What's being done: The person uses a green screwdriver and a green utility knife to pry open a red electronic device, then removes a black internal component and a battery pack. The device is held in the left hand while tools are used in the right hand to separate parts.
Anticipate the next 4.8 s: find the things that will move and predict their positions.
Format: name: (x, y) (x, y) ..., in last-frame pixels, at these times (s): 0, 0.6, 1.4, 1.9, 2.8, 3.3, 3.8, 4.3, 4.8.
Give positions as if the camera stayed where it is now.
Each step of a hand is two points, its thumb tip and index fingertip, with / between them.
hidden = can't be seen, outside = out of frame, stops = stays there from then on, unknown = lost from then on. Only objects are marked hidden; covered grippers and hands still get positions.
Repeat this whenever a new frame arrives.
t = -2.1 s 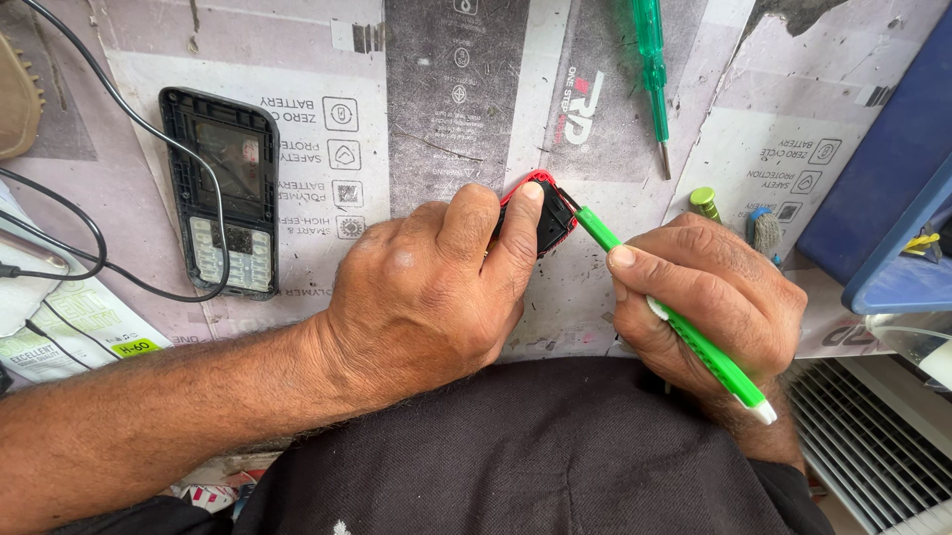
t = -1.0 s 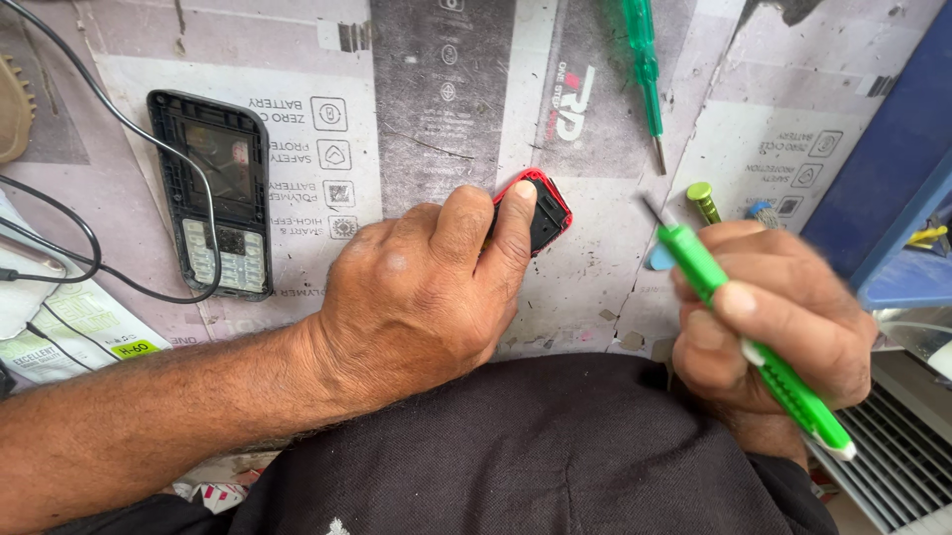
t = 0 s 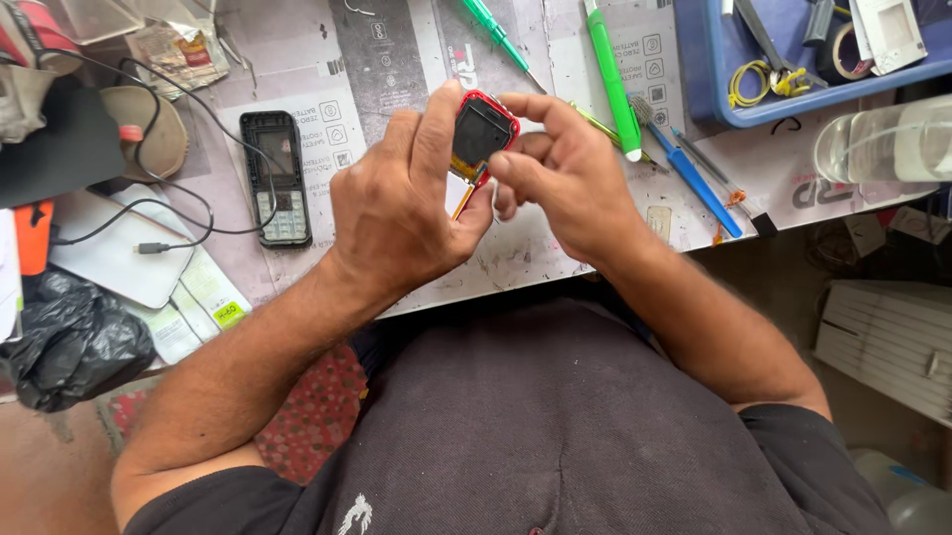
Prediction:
red electronic device: (472, 158) (486, 161) (480, 143) (482, 128) (474, 130) (480, 139) (466, 132) (459, 120) (471, 137)
green utility knife: (611, 79) (611, 79) (611, 79) (611, 79) (611, 79) (611, 79) (611, 79) (609, 50) (608, 58)
black flat plastic component: (479, 134) (497, 125) (497, 114) (495, 98) (487, 98) (498, 110) (477, 98) (470, 85) (488, 111)
left hand: (489, 184)/(446, 81) (456, 132)/(500, 135) (457, 116)/(491, 131) (450, 102)/(485, 116) (442, 98)/(490, 107) (455, 110)/(486, 123) (448, 110)/(486, 103) (429, 90)/(477, 95) (450, 114)/(491, 115)
right hand: (498, 163)/(497, 111) (516, 145)/(512, 90) (524, 98)/(528, 92) (559, 87)/(544, 80) (542, 114)/(543, 77) (506, 132)/(523, 83) (614, 72)/(623, 41) (606, 70)/(609, 28) (610, 98)/(620, 77)

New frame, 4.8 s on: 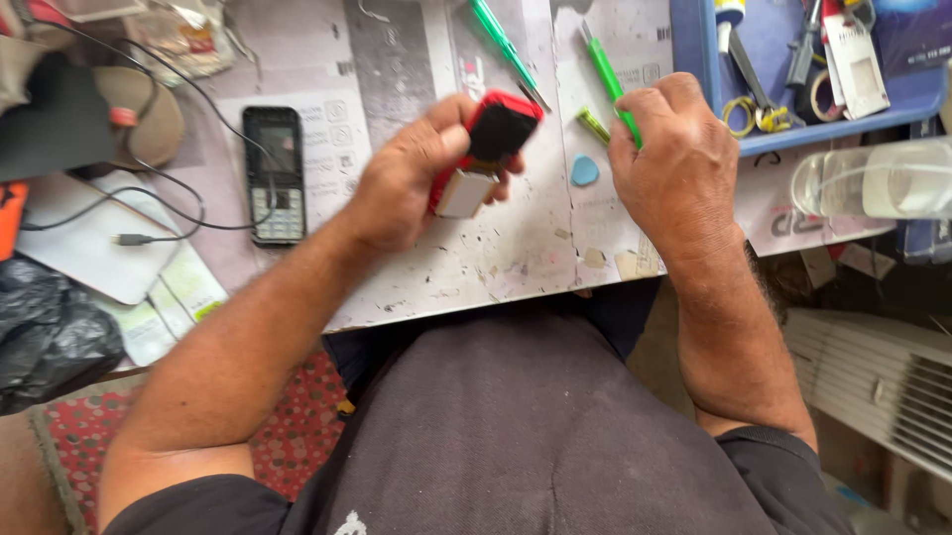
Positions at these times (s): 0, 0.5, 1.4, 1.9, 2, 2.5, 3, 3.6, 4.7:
red electronic device: (482, 153) (483, 169) (463, 135) (462, 136) (463, 136) (459, 130) (459, 128) (433, 94) (454, 121)
green utility knife: (614, 89) (616, 78) (610, 164) (596, 135) (589, 130) (624, 141) (582, 144) stops
black flat plastic component: (501, 129) (499, 152) (470, 99) (468, 102) (468, 100) (476, 106) (478, 103) (462, 74) (485, 107)
round black speaker: hidden hidden hidden hidden hidden (455, 84) (453, 80) (432, 59) (458, 75)
left hand: (465, 130)/(502, 133) (453, 149)/(510, 148) (426, 90)/(481, 96) (420, 86)/(485, 103) (417, 85)/(485, 106) (430, 92)/(482, 107) (432, 91)/(479, 106) (436, 93)/(442, 95) (452, 102)/(465, 105)
right hand: (613, 127)/(623, 108) (616, 87)/(620, 36) (568, 147)/(568, 115) (573, 140)/(557, 110) (574, 136)/(554, 105) (593, 142)/(583, 105) (593, 125)/(594, 97) (422, 179)/(458, 141) (485, 146)/(507, 102)

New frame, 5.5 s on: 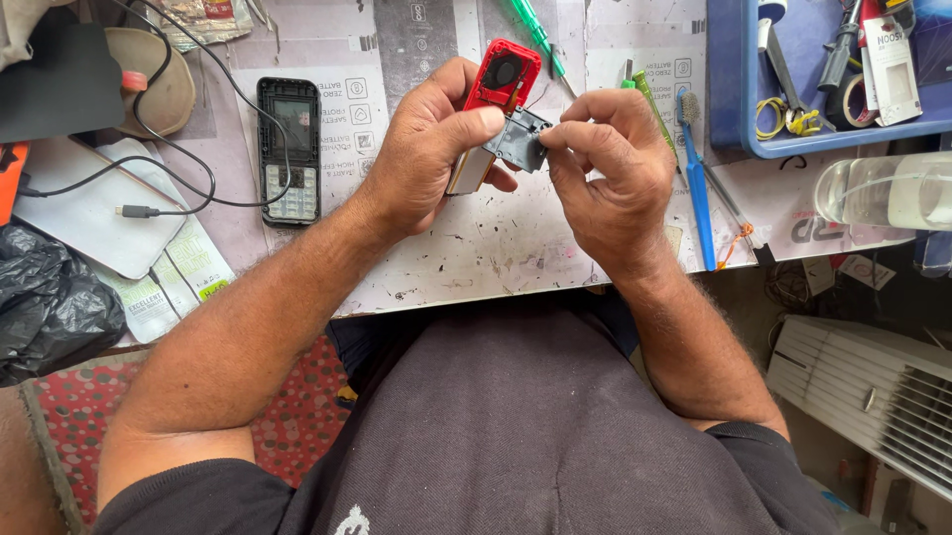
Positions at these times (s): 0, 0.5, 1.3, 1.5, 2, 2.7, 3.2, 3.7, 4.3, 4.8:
red electronic device: (489, 116) (496, 127) (506, 157) (508, 159) (505, 179) stops
black flat plastic component: (522, 140) (518, 155) (540, 141) (539, 142) (543, 160) (543, 175) (541, 176) (544, 178) (553, 192) (545, 204)
round black speaker: (506, 70) (514, 83) (534, 113) (536, 116) (536, 131) (535, 151) (536, 151) (538, 150) stops
left hand: (496, 112)/(507, 98) (498, 119)/(514, 108) (503, 150)/(536, 140) (498, 173)/(538, 140) (496, 164)/(535, 167) (499, 184)/(536, 179) (496, 189)/(538, 171) (493, 185)/(536, 170) (494, 186)/(538, 171) (513, 186)/(530, 179)
right hand: (549, 139)/(551, 136) (545, 210)/(578, 165) (555, 127)/(573, 116) (547, 135)/(566, 108) (558, 141)/(561, 122) (547, 178)/(555, 157) (542, 177)/(555, 160) (542, 179)/(560, 164) (552, 197)/(567, 181) (546, 212)/(567, 202)

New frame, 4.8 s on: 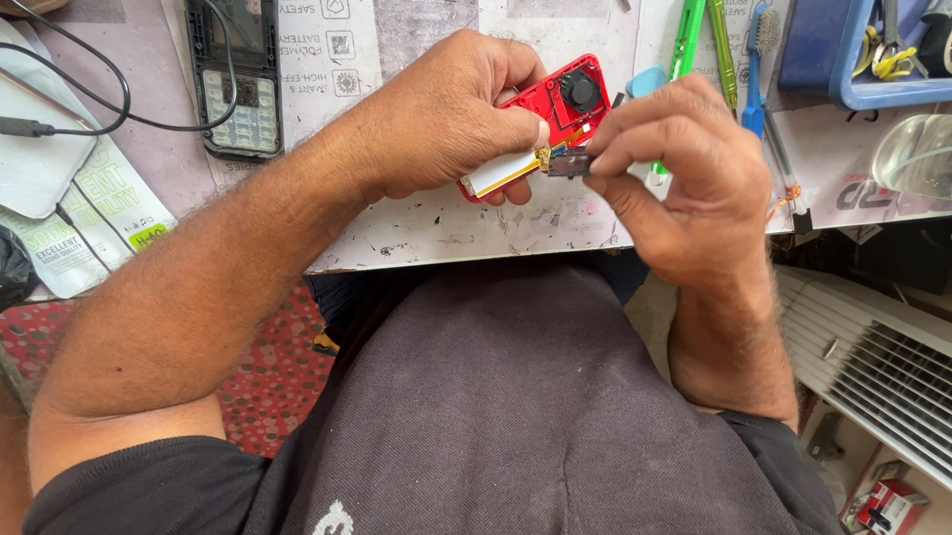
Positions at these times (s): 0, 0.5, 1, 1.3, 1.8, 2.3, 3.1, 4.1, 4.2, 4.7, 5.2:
red electronic device: (533, 128) (534, 120) (534, 118) (534, 120) (532, 123) (536, 120) (535, 119) (534, 110) (535, 109) (540, 106) (528, 123)
black flat plastic component: (577, 162) (573, 171) (575, 170) (577, 168) (579, 164) (574, 170) (579, 182) (645, 116) (636, 83) outside outside
round black speaker: (582, 92) (579, 83) (579, 79) (579, 81) (576, 86) (580, 82) (577, 84) (575, 69) (578, 67) (581, 71) (574, 83)
left hand: (539, 133)/(557, 123) (527, 124)/(554, 116) (530, 121)/(555, 113) (530, 122)/(554, 118) (527, 119)/(554, 122) (524, 123)/(553, 122) (529, 124)/(551, 123) (531, 120)/(556, 109) (538, 120)/(558, 106) (552, 117)/(550, 116) (532, 94)/(552, 116)
right hand: (577, 170)/(608, 163) (567, 190)/(589, 193) (578, 193)/(586, 198) (574, 189)/(591, 196) (580, 180)/(608, 186) (576, 186)/(590, 197) (591, 201)/(589, 209) (660, 126)/(697, 79) (659, 88)/(693, 28) outside outside

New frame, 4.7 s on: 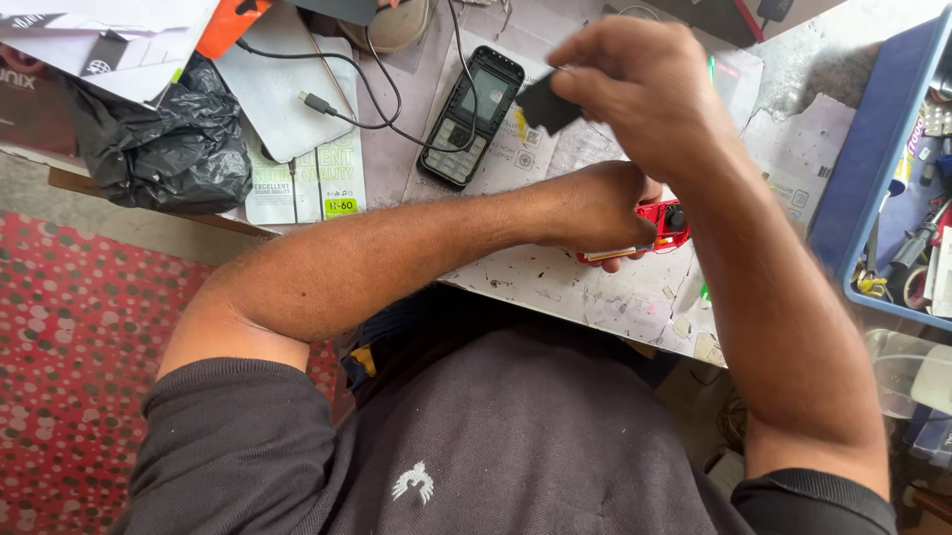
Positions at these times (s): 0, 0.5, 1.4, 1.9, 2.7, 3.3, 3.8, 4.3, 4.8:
red electronic device: (640, 232) (629, 240) (630, 235) (631, 235) (631, 239) (630, 245) (628, 245) stops
green utility knife: (705, 282) (705, 282) (705, 282) (733, 258) (851, 300) (821, 316) (762, 304) (763, 295) (777, 285)
black flat plastic component: (549, 103) (494, 100) stops
round black speaker: (675, 220) (668, 226) (666, 215) (667, 215) (669, 220) (666, 230) (665, 233) stops
left hand: (649, 241)/(642, 240) (641, 223)/(644, 241) (630, 215)/(647, 228) (637, 212)/(647, 227) (636, 213)/(652, 234) (634, 224)/(651, 243) stops
right hand: (559, 80)/(556, 61) (725, 154)/(719, 157) (700, 275)/(744, 251) (721, 283)/(735, 244) (830, 297)/(839, 280) (775, 291)/(798, 279) (719, 281)/(746, 266) (715, 274)/(741, 258) (727, 272)/(746, 255)

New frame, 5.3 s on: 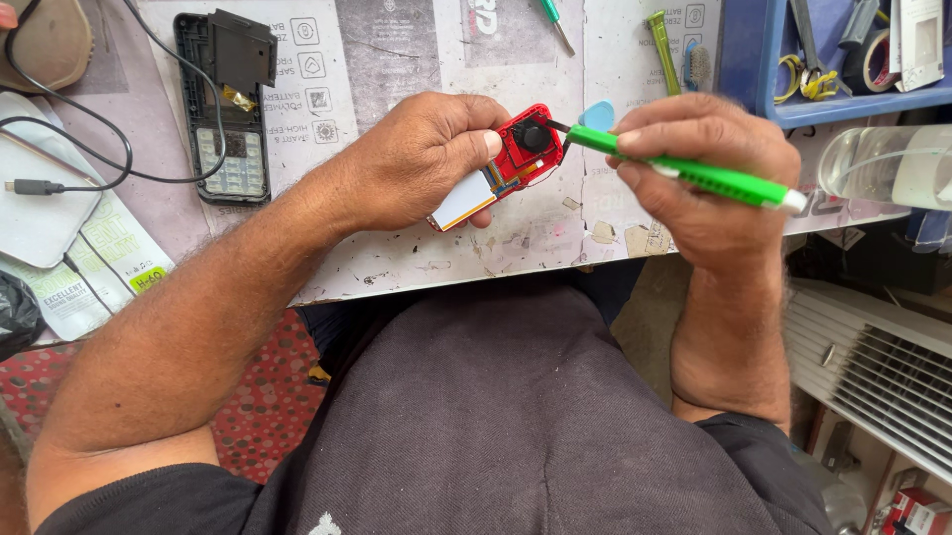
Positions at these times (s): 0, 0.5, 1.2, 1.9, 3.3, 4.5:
red electronic device: (497, 168) (496, 170) (499, 175) (501, 174) (497, 167) (497, 134)
green utility knife: (678, 166) (688, 141) (686, 169) (692, 123) (696, 184) (603, 215)
round black speaker: (533, 137) (532, 139) (536, 149) (535, 151) (539, 175) (538, 109)
left hand: (493, 139)/(522, 147) (492, 139)/(526, 141) (497, 147)/(526, 147) (499, 146)/(527, 149) (493, 139)/(520, 154) (483, 107)/(519, 113)
right hand: (622, 160)/(633, 141) (628, 152)/(638, 125) (625, 168)/(638, 147) (655, 139)/(656, 118) (644, 184)/(652, 160) (584, 133)/(596, 89)

